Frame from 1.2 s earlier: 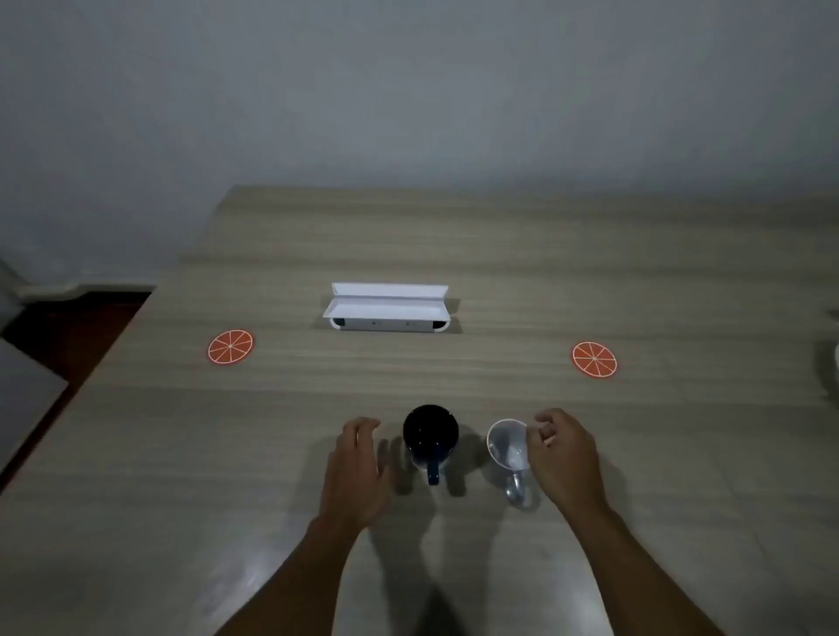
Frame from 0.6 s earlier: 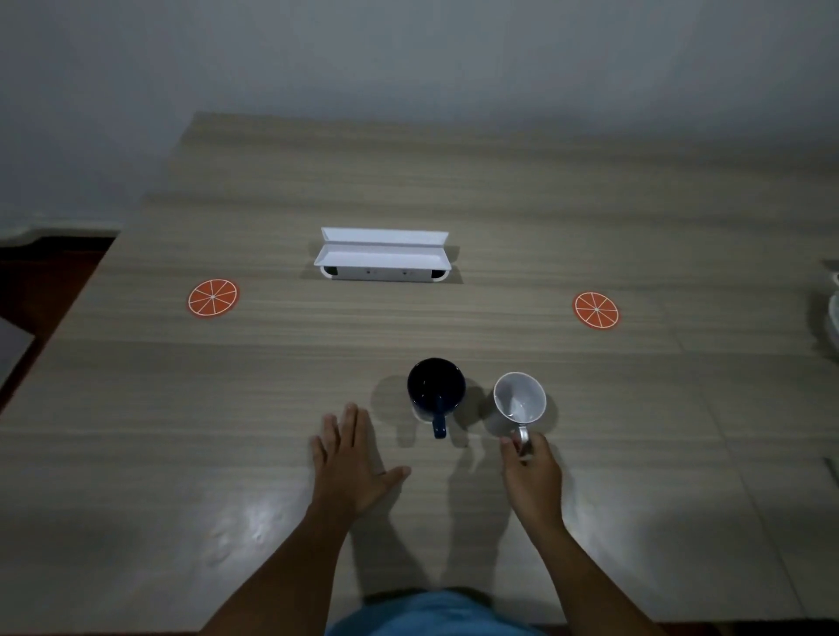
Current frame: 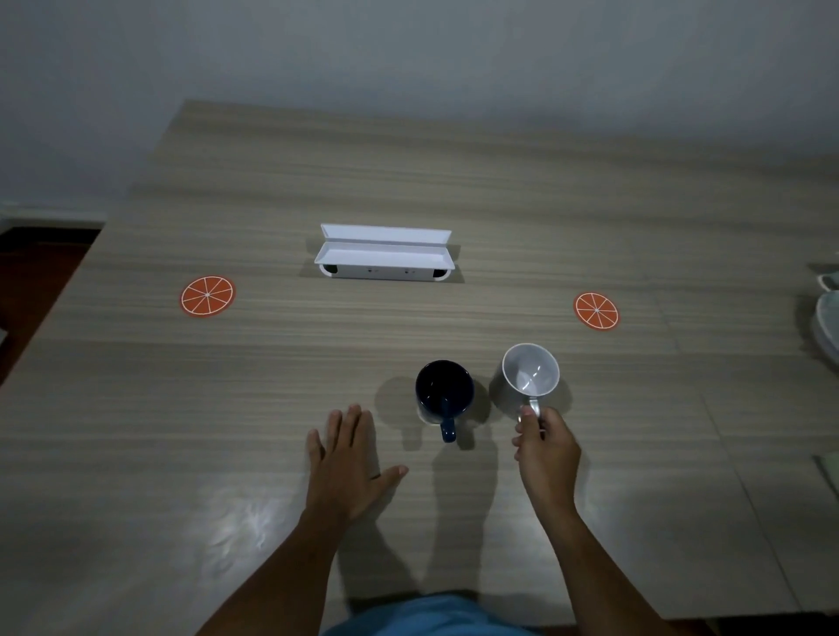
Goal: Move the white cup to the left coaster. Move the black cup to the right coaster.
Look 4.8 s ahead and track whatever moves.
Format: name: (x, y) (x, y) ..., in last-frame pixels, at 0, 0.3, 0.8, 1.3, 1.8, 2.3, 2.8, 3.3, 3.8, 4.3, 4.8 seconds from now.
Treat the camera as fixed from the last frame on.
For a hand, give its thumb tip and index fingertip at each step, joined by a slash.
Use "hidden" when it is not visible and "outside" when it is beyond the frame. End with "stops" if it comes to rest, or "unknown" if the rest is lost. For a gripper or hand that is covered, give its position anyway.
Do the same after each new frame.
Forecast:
white cup: (530, 376) (503, 338) (365, 306) (268, 288) (212, 257) (202, 268) (204, 272) (207, 275) (205, 275) (199, 278) (199, 278)
left hand: (404, 462)/(361, 407) (375, 440)/(334, 395) (279, 398)/(254, 375) (251, 373)/(213, 353) (249, 371)/(213, 351) (250, 372)/(213, 351) (250, 372)/(213, 352) (250, 372)/(214, 353) (250, 375)/(213, 355) (262, 384)/(237, 362) (382, 435)/(370, 396)
right hand: (527, 410)/(517, 424) (509, 372)/(503, 395) (372, 333)/(376, 355) (273, 309)/(270, 325) (215, 270)/(219, 288) (205, 277)/(211, 295) (205, 283)/(209, 299) (207, 286)/(210, 302) (215, 286)/(219, 288) (317, 327)/(311, 332) (439, 400)/(432, 402)

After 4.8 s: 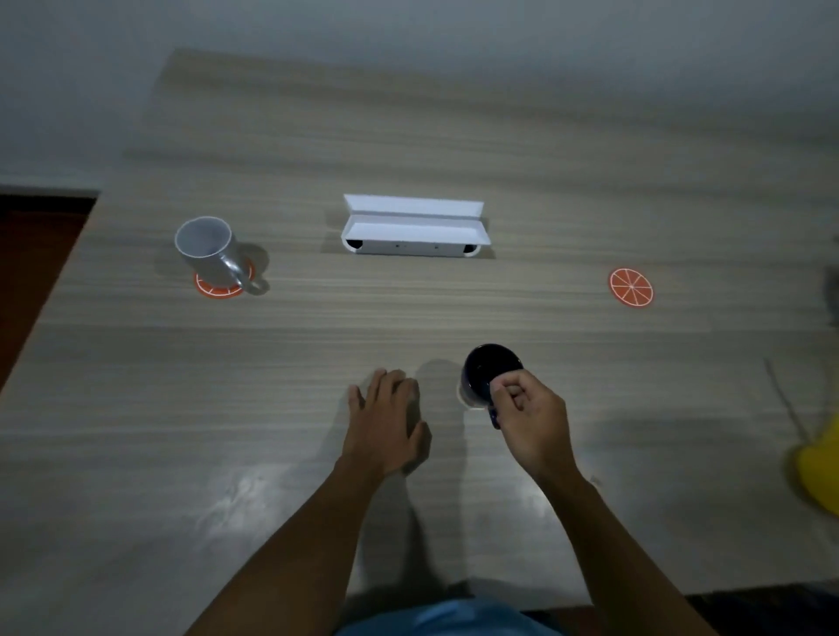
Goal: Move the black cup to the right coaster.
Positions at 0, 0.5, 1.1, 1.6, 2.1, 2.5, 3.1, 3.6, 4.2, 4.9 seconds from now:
black cup: (490, 375) (491, 379) (501, 378) (585, 358) (661, 302) (677, 269) (691, 256) (682, 255) (676, 256) (682, 264)
left hand: (426, 422)/(409, 381) (451, 447)/(424, 385) (447, 448)/(430, 397) (532, 413)/(510, 356) (598, 378)/(551, 321) (585, 369)/(550, 325) (578, 366)/(550, 323) (579, 365)/(551, 322) (578, 364)/(549, 324) (561, 374)/(535, 340)
right hand: (495, 388)/(490, 391) (495, 421)/(499, 425) (522, 414)/(512, 425) (604, 387)/(598, 394) (670, 329)/(662, 331) (683, 301)/(676, 298) (691, 289)/(687, 286) (678, 288)/(674, 285) (675, 291)/(664, 290) (638, 362)/(634, 349)

